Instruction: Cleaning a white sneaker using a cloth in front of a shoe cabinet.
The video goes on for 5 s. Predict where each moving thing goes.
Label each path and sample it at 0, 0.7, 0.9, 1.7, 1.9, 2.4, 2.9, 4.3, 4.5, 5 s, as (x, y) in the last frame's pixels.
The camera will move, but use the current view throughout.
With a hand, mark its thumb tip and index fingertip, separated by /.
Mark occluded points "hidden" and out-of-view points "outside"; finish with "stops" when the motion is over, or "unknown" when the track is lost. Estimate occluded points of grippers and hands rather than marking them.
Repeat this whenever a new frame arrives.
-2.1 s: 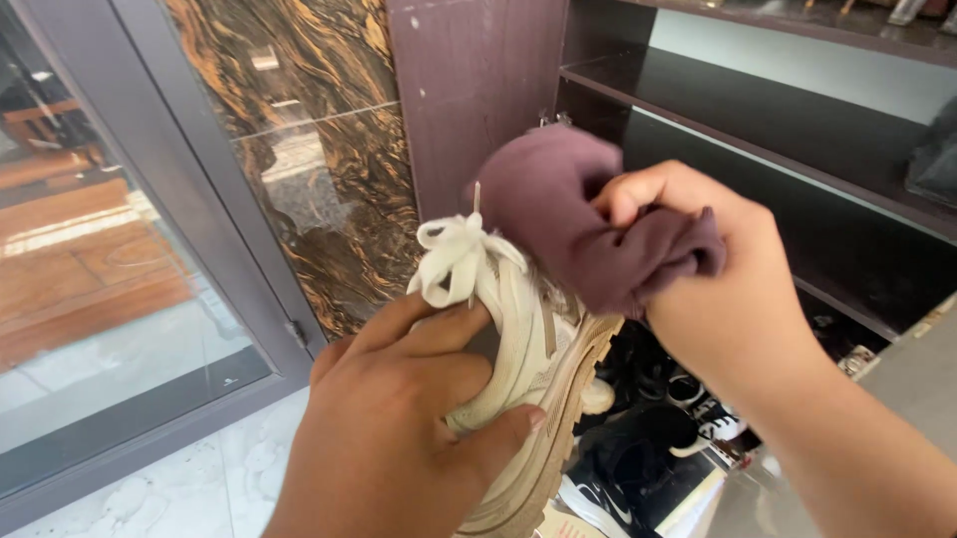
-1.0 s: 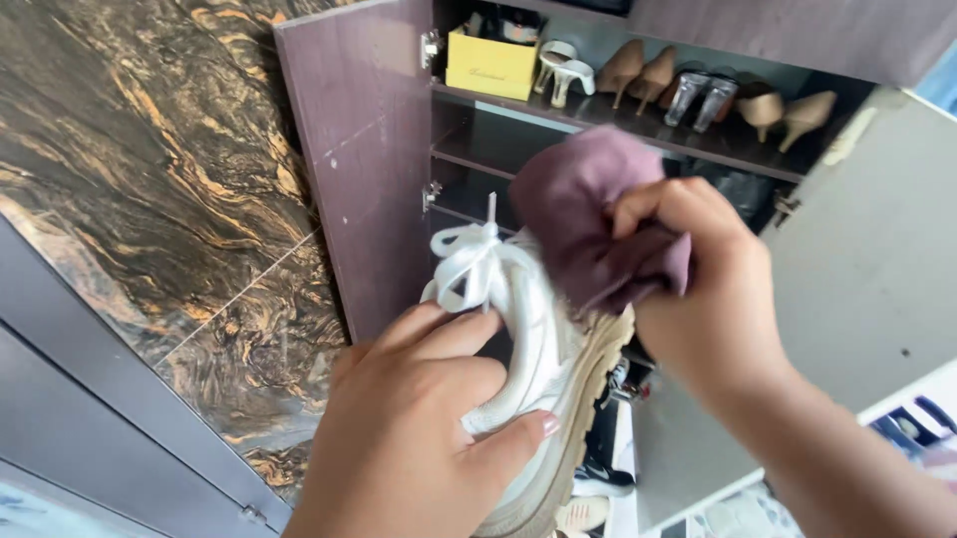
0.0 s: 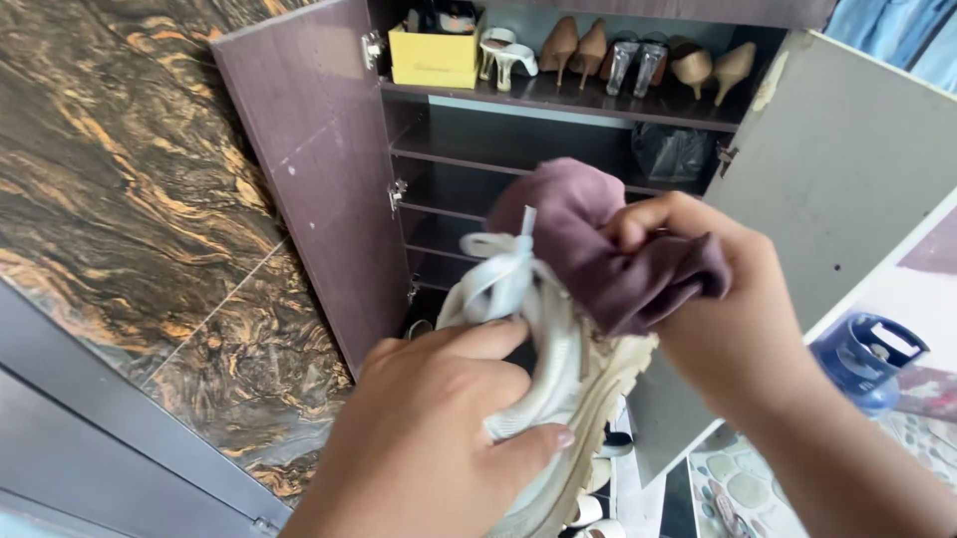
purple cloth: (598, 247) (618, 254) (609, 243) (625, 246) (660, 199) (611, 234) (600, 249) (599, 235) (578, 268) (582, 263)
white sneaker with beige N logo: (553, 381) (568, 377) (552, 370) (568, 382) (599, 364) (579, 380) (558, 390) (557, 378) (544, 395) (546, 395)
left hand: (553, 448)/(494, 444) (555, 451)/(474, 450) (553, 435)/(472, 435) (577, 439)/(496, 440) (592, 441)/(502, 441) (580, 445)/(492, 446) (576, 452)/(496, 450) (561, 462)/(492, 466) (559, 465)/(503, 459) (550, 459)/(487, 458)
right hand: (628, 264)/(630, 248) (656, 287)/(641, 259) (639, 279)/(628, 253) (652, 285)/(655, 258) (714, 259)/(686, 217) (674, 279)/(647, 237) (633, 276)/(637, 250) (631, 281)/(632, 251) (603, 296)/(611, 272) (602, 276)/(614, 260)

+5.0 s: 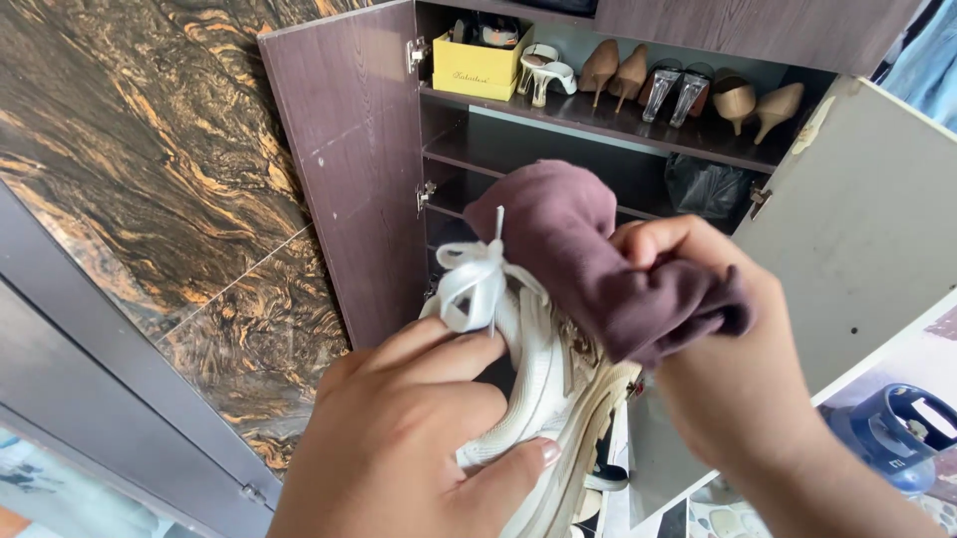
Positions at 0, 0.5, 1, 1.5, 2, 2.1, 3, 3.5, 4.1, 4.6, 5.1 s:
purple cloth: (598, 266) (625, 244) (639, 227) (619, 245) (619, 267) (635, 251) (616, 264) (623, 261) (635, 241) (632, 259) (628, 272)
white sneaker with beige N logo: (541, 396) (549, 386) (559, 374) (567, 389) (558, 395) (564, 394) (562, 403) (552, 396) (557, 392) (565, 402) (562, 403)
left hand: (538, 461)/(474, 451) (543, 449)/(476, 441) (549, 449)/(496, 437) (548, 460)/(474, 443) (544, 465)/(483, 449) (543, 462)/(478, 455) (539, 470)/(484, 450) (531, 468)/(482, 446) (531, 471)/(469, 454) (538, 482)/(474, 463) (541, 483)/(496, 458)
right hand: (618, 282)/(631, 267) (648, 276)/(662, 243) (647, 265)/(668, 236) (674, 295)/(653, 251) (635, 302)/(639, 269) (655, 287)/(657, 254) (648, 273)/(637, 251) (639, 266)/(641, 245) (669, 278)/(661, 239) (667, 289)/(656, 255) (672, 303)/(649, 266)

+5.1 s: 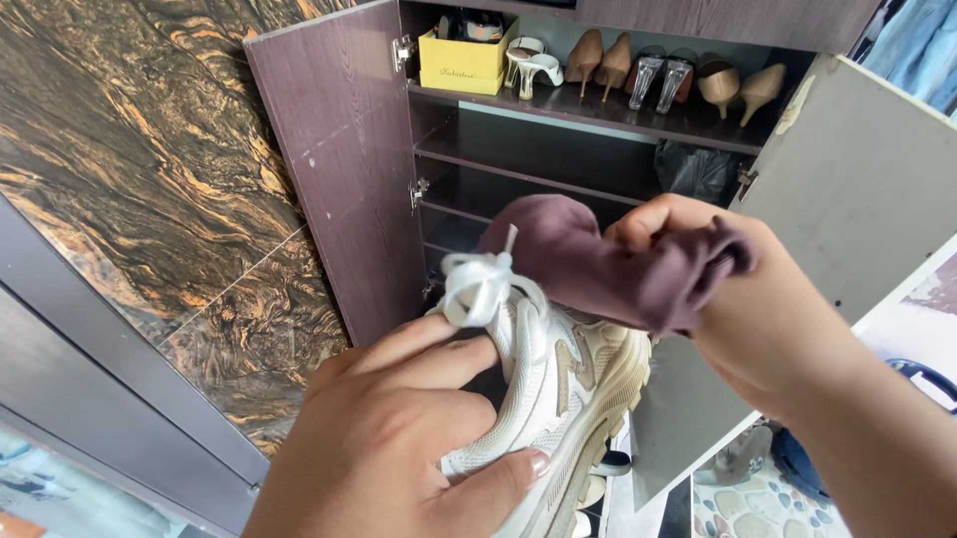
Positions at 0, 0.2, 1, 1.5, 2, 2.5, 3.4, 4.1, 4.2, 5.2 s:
purple cloth: (613, 265) (627, 263) (624, 275) (615, 284) (634, 265) (641, 279) (642, 260) (658, 268) (654, 260) (615, 283)
white sneaker with beige N logo: (549, 396) (552, 401) (556, 409) (557, 412) (558, 400) (561, 412) (555, 400) (553, 400) (553, 397) (556, 414)
left hand: (530, 475)/(486, 453) (531, 480)/(474, 460) (537, 483)/(483, 468) (537, 492)/(471, 476) (530, 475)/(459, 464) (540, 484)/(456, 473) (534, 476)/(464, 464) (535, 473)/(473, 458) (534, 473)/(473, 460) (536, 486)/(464, 475)
right hand: (657, 294)/(633, 257) (653, 290)/(630, 263) (656, 283)/(632, 263) (651, 304)/(620, 279) (664, 290)/(636, 262) (650, 296)/(634, 277) (656, 293)/(649, 268) (660, 280)/(657, 257) (659, 279)/(656, 256) (655, 306)/(634, 279)

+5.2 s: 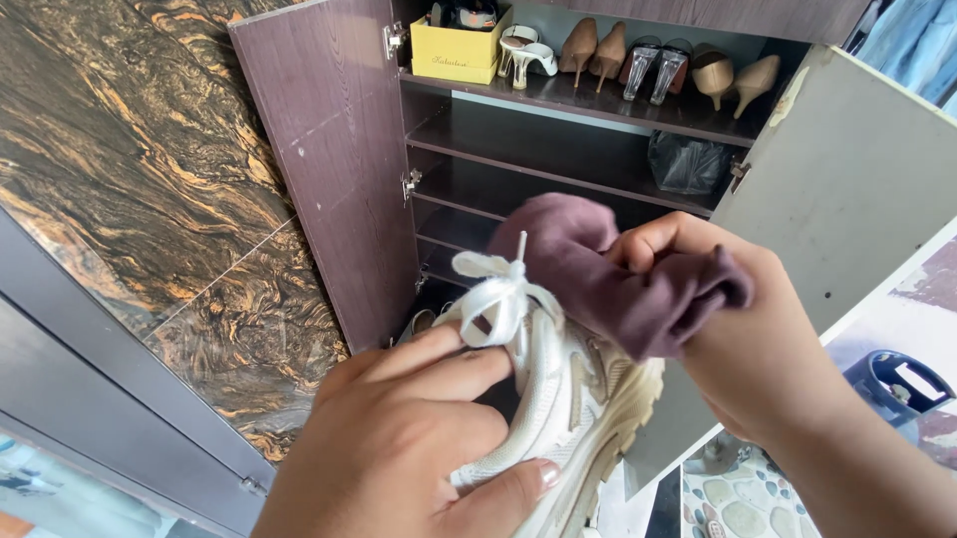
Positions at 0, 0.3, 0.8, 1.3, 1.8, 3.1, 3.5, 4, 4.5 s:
purple cloth: (616, 278) (613, 258) (615, 250) (633, 240) (651, 238) (604, 372) (650, 269) (695, 259) (694, 282)
white sneaker with beige N logo: (558, 411) (553, 402) (538, 382) (553, 381) (532, 367) (492, 257) (553, 220) (610, 197) (620, 177)
left hand: (538, 485)/(464, 473) (527, 472)/(454, 464) (516, 453)/(472, 428) (531, 452)/(468, 436) (513, 427)/(451, 410) (472, 319)/(478, 306) (554, 243)/(563, 247) (623, 211)/(621, 224) (627, 190)/(620, 194)
right hand: (656, 301)/(635, 274) (648, 293)/(640, 265) (633, 279)/(634, 245) (667, 283)/(638, 248) (720, 305)/(700, 279) (652, 391)/(682, 361) (680, 305)/(694, 281) (733, 275)/(713, 264) (719, 291)/(705, 283)

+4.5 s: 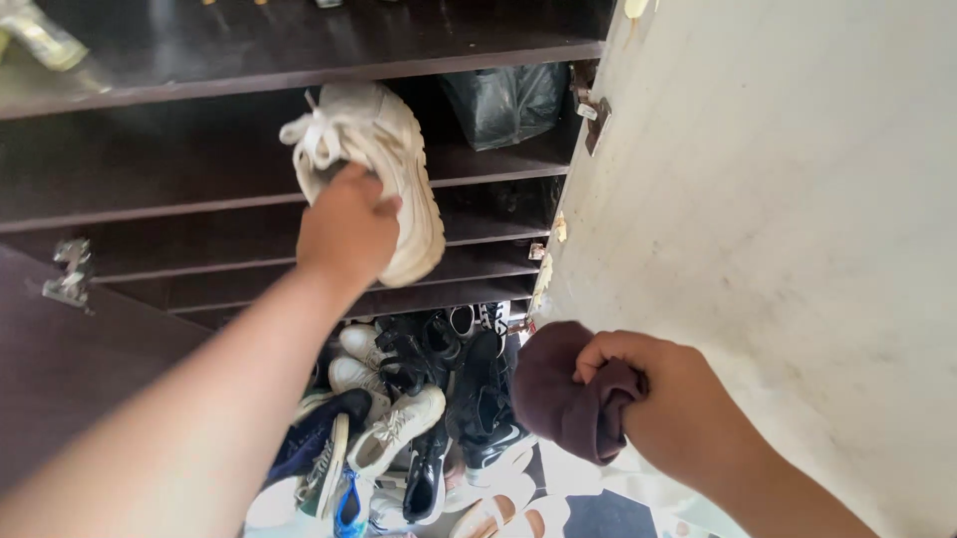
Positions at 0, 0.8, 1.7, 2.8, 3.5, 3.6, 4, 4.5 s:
purple cloth: (571, 392) (551, 378) outside (537, 518) (516, 516) outside outside hidden
white sneaker with beige N logo: (371, 176) (388, 158) hidden hidden hidden hidden hidden hidden
plain white sneaker with cream lug sole: (398, 429) (398, 429) (398, 429) (398, 429) (431, 509) outside outside hidden
left hand: (395, 201)/(389, 204) (419, 200)/(367, 140) outside (384, 525)/(382, 497) outside/(410, 524) outside outside unknown
right hand: (618, 398)/(591, 393) (593, 385)/(570, 376) outside (555, 533)/(553, 513) (539, 534)/(533, 518) outside outside unknown

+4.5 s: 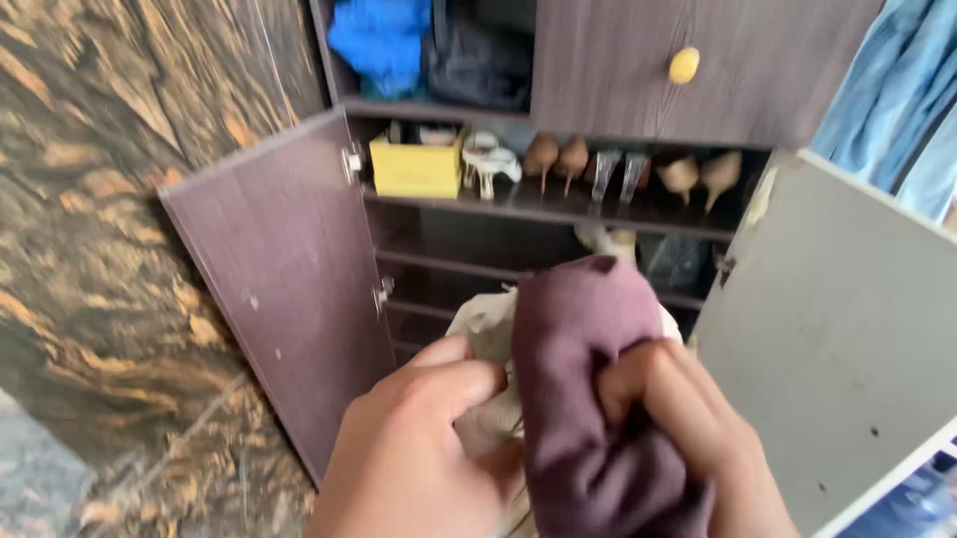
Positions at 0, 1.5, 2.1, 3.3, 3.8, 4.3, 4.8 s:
purple cloth: (591, 396) (648, 333) (669, 285) (616, 182) (566, 224) (605, 258) (603, 294)
plain white sneaker with cream lug sole: (496, 359) (560, 156) (544, 354) (493, 278) (488, 302) (501, 335) (513, 359)
left hand: (539, 444)/(518, 390) (398, 99)/(454, 240) (414, 232)/(422, 335) (357, 234)/(358, 303) (364, 250)/(372, 308) (395, 265)/(376, 323) (426, 287)/(406, 346)
right hand: (618, 418)/(638, 383) (718, 404)/(751, 349) (689, 373)/(697, 315) (632, 227)/(625, 198) (594, 260)/(579, 221) (618, 293)/(607, 255) (622, 325)/(630, 294)

